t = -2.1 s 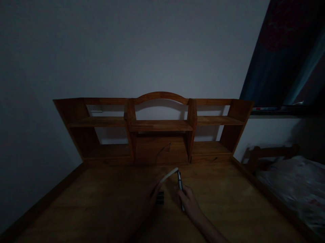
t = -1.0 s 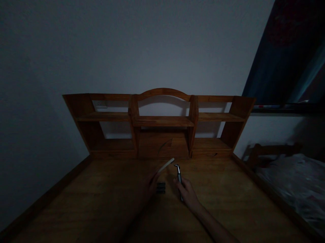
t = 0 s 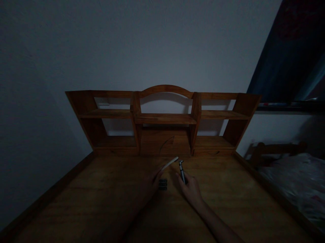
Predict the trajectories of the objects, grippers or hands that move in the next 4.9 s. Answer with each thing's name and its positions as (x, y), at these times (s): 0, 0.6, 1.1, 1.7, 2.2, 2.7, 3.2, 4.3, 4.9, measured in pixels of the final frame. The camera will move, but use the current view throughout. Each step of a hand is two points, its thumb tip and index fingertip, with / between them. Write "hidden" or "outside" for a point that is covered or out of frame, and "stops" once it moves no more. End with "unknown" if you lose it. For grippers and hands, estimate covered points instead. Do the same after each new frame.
right hand: (177, 175)/(178, 179) (177, 177)/(176, 181) (177, 177)/(176, 181) (178, 178)/(177, 183) (180, 179)/(177, 184) (183, 178)/(184, 185) (184, 175)/(187, 184) stops

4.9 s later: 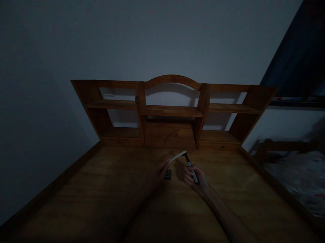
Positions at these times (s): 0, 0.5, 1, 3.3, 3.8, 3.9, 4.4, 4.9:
right hand: (188, 169)/(191, 176) (195, 165)/(197, 173) (187, 166)/(187, 171) (188, 168)/(185, 164) (187, 168)/(185, 166) (186, 168)/(184, 167) (185, 170)/(183, 172) (188, 169)/(186, 172)

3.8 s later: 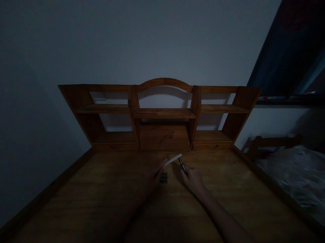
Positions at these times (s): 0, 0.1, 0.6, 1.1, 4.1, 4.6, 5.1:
pale wooden toothbrush: (170, 161) (167, 159) (167, 160) (166, 159) hidden hidden (153, 175)
right hand: (182, 169)/(180, 167) (181, 169)/(179, 169) (181, 172)/(179, 174) (183, 170)/(181, 174) (183, 165)/(185, 175) (183, 164)/(182, 171) (184, 164)/(183, 169)

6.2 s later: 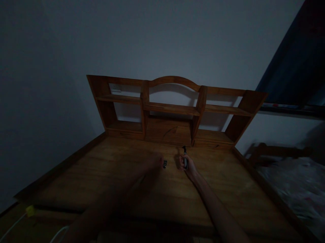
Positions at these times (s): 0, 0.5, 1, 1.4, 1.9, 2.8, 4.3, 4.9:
silver and black razor handle: (185, 159) (184, 155) (176, 158) stops
right hand: (182, 156)/(181, 160) (179, 155)/(178, 155) (175, 156)/(173, 163) (175, 156)/(173, 163) (176, 157)/(178, 165) stops

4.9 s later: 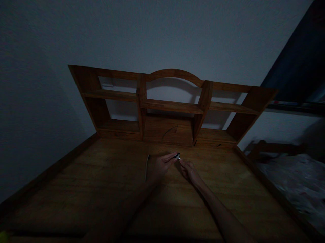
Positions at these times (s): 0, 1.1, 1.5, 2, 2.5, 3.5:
left hand: (176, 159)/(177, 152) (174, 159)/(178, 153) (174, 160)/(178, 153) (176, 158)/(177, 152) (176, 159)/(175, 154) (170, 152)/(174, 153)
right hand: (182, 160)/(185, 171) (181, 161)/(183, 172) (181, 162)/(182, 172) (180, 161)/(180, 170) (176, 168)/(178, 171) (178, 165)/(184, 172)

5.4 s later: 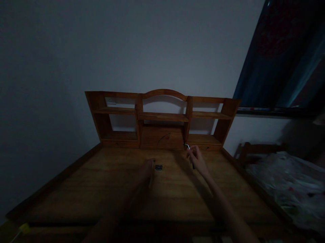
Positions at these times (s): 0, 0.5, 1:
pale wooden toothbrush: hidden (185, 178) (217, 178)
silver and black razor handle: (191, 157) (233, 172) (230, 168)
dark razor blade cartridge: (187, 146) (226, 164) (222, 165)
small tray of razor cartridges: (158, 167) (190, 170) (220, 173)
right hand: (190, 151)/(189, 152) (230, 170)/(231, 171) (228, 169)/(230, 169)

